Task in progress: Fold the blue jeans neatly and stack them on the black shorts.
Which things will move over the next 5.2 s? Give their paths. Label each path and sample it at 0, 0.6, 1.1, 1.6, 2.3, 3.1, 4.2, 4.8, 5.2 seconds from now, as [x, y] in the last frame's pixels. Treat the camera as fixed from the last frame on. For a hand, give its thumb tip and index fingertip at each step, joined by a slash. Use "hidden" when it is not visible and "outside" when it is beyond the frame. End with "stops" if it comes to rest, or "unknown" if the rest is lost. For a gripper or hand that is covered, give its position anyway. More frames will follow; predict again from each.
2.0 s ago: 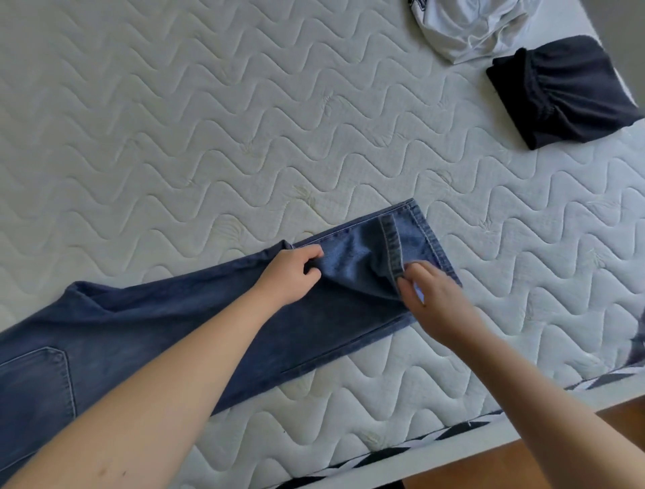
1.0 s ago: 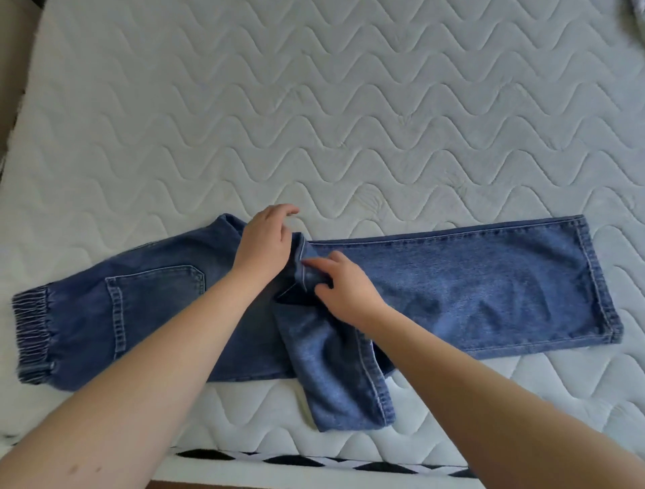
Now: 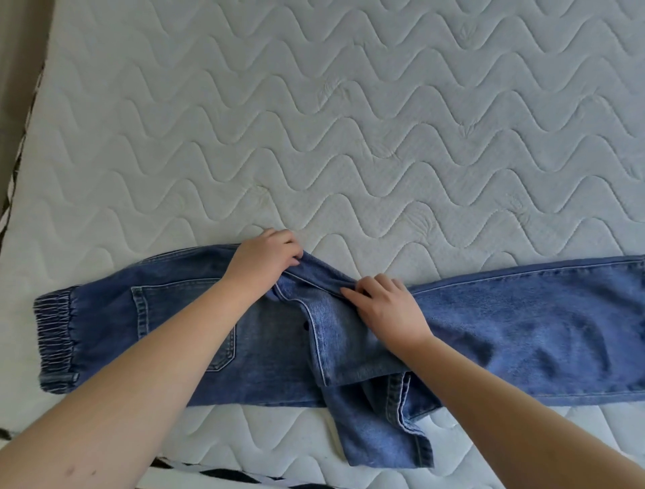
blue jeans: [338, 331] [341, 329] [344, 326] [343, 326] [340, 322] [358, 327] [361, 326] [384, 331] [349, 327]
left hand: [295, 257]/[294, 255] [308, 272]/[301, 266] [313, 249]/[311, 247] [317, 250]/[301, 243] [302, 239]/[277, 239] [414, 271]/[408, 260] [446, 265]/[436, 256] [463, 245]/[458, 240] [309, 234]/[304, 225]
right hand: [365, 306]/[349, 289] [359, 285]/[365, 281] [370, 254]/[379, 255] [407, 283]/[426, 278] [456, 266]/[483, 263] [500, 273]/[508, 258] [593, 262]/[606, 261] [565, 274]/[563, 250] [391, 265]/[387, 242]

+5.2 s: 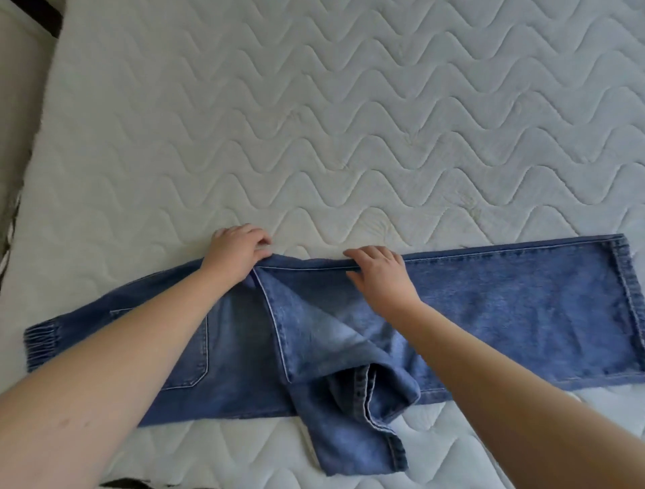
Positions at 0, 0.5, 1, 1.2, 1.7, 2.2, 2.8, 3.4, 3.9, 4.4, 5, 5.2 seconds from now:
blue jeans: [317, 335] [314, 337] [311, 336] [312, 335] [315, 336] [319, 333] [360, 341] [337, 353] [312, 337] [299, 371] [347, 358] [355, 345]
left hand: [272, 248]/[268, 240] [237, 248]/[235, 247] [235, 246]/[226, 252] [234, 241]/[224, 250] [294, 254]/[289, 250] [376, 260]/[369, 256] [493, 250]/[485, 248] [395, 278]/[406, 280] [304, 384]/[310, 357] [295, 336]/[307, 314] [479, 298]/[478, 290] [552, 280]/[548, 266]
right hand: [348, 269]/[345, 248] [281, 262]/[296, 253] [299, 257]/[316, 257] [329, 261]/[344, 254] [412, 251]/[421, 245] [538, 244]/[543, 239] [613, 289]/[644, 298] [440, 349]/[442, 332] [354, 428]/[379, 400] [369, 444]/[343, 417] [549, 359]/[555, 359] [623, 347]/[630, 345]

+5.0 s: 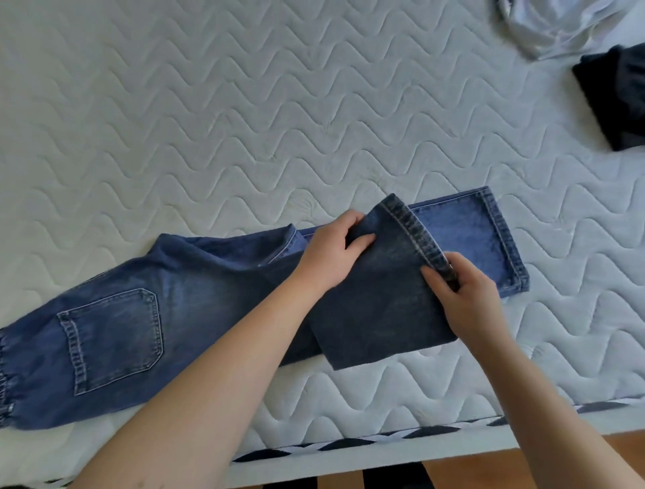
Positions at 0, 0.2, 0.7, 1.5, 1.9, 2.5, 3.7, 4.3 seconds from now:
blue jeans: [277, 297] [284, 288] [308, 275] [311, 289] [321, 288] [299, 290] [264, 302] [259, 306]
left hand: [372, 235]/[370, 229] [425, 216]/[423, 208] [471, 192]/[463, 190] [473, 200]/[461, 191] [490, 201]/[486, 194] [372, 274]/[367, 242] [231, 342]/[235, 320] [206, 266]/[203, 238]
right hand: [423, 270]/[423, 266] [475, 256]/[477, 252] [503, 260]/[513, 262] [505, 273]/[523, 283] [520, 276]/[533, 281] [401, 279]/[410, 252] [262, 291]/[260, 264] [221, 293]/[215, 268]

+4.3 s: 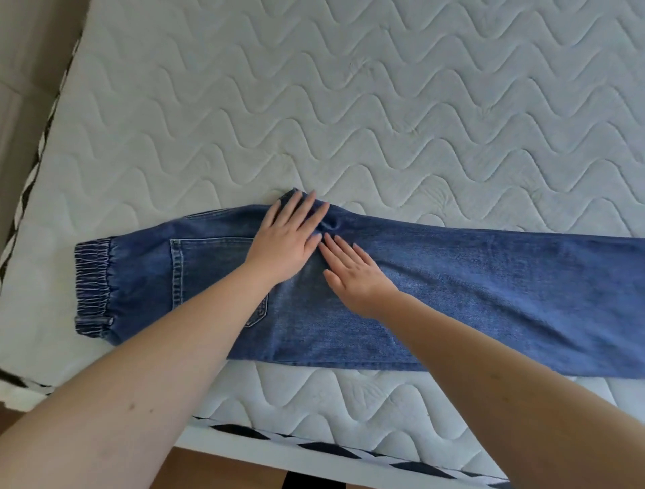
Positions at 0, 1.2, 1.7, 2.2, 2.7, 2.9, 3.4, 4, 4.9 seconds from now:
blue jeans: [363, 294] [350, 292] [348, 297] [347, 304] [350, 300] [353, 301] [341, 304] [347, 302] [351, 302]
left hand: [316, 234]/[319, 202] [297, 198]/[294, 194] [279, 240]/[287, 232] [271, 282]/[287, 263] [296, 264]/[297, 242] [295, 267]/[291, 232] [286, 261]/[260, 219] [295, 268]/[282, 228] [316, 263]/[310, 229]
right hand: [327, 268]/[323, 239] [344, 221]/[346, 215] [350, 241]/[336, 228] [340, 283]/[340, 250] [413, 262]/[428, 231] [441, 257]/[459, 227] [318, 245]/[323, 217] [419, 256]/[450, 229] [421, 258]/[447, 226]

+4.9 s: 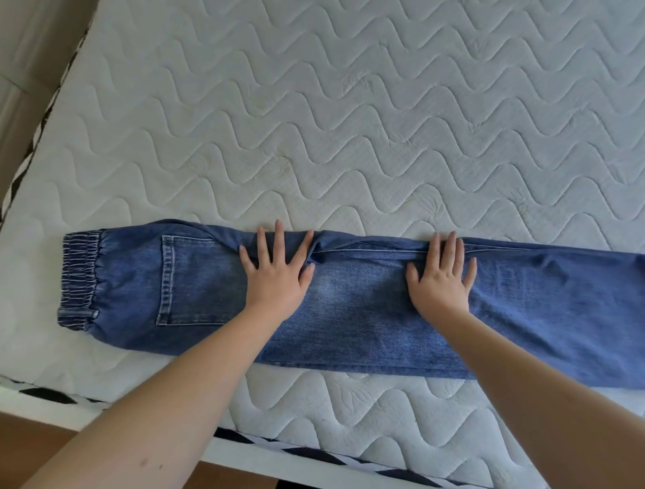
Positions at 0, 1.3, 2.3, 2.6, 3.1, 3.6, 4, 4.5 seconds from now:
blue jeans: [343, 305] [360, 304] [395, 301] [413, 304] [416, 308] [373, 311] [290, 299] [272, 297]
left hand: [309, 264]/[305, 230] [312, 288]/[303, 253] [429, 252]/[425, 237] [430, 271]/[436, 245] [444, 282]/[445, 243] [391, 270]/[407, 277] [238, 255]/[263, 254] [289, 272]/[273, 263]
right hand: [412, 264]/[438, 234] [468, 293]/[485, 264] outside outside outside [490, 274]/[459, 209] [310, 296]/[297, 244] [347, 277]/[353, 250]

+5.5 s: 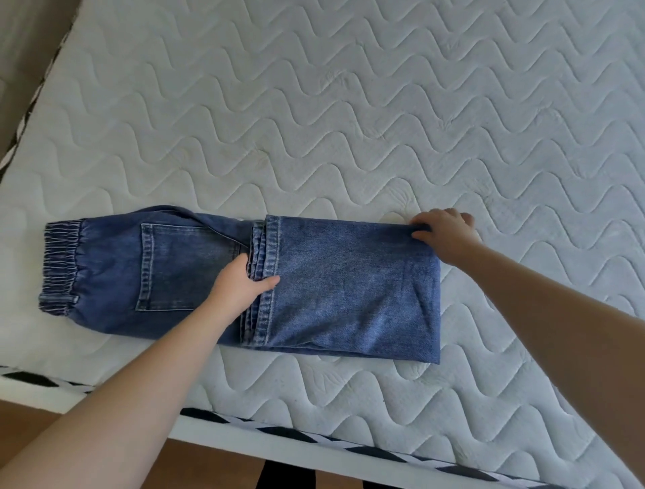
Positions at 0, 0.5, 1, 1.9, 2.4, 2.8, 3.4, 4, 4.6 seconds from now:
blue jeans: [260, 287] [261, 286] [259, 287] [348, 296] [410, 308] [429, 311] [445, 315] [341, 288] [310, 298]
left hand: [281, 277]/[266, 264] [282, 301]/[242, 272] [273, 324]/[247, 288] [369, 294]/[356, 250] [429, 315]/[400, 265] [433, 315]/[410, 265] [419, 300]/[412, 260] [314, 221]/[344, 226] [250, 251]/[245, 242]
right hand: [412, 229]/[409, 225] [406, 273]/[434, 272] [422, 322]/[433, 314] [527, 310]/[530, 316] [604, 322]/[592, 331] [627, 327]/[619, 309] [622, 314]/[613, 274] [350, 260]/[342, 215] [338, 268]/[329, 249]

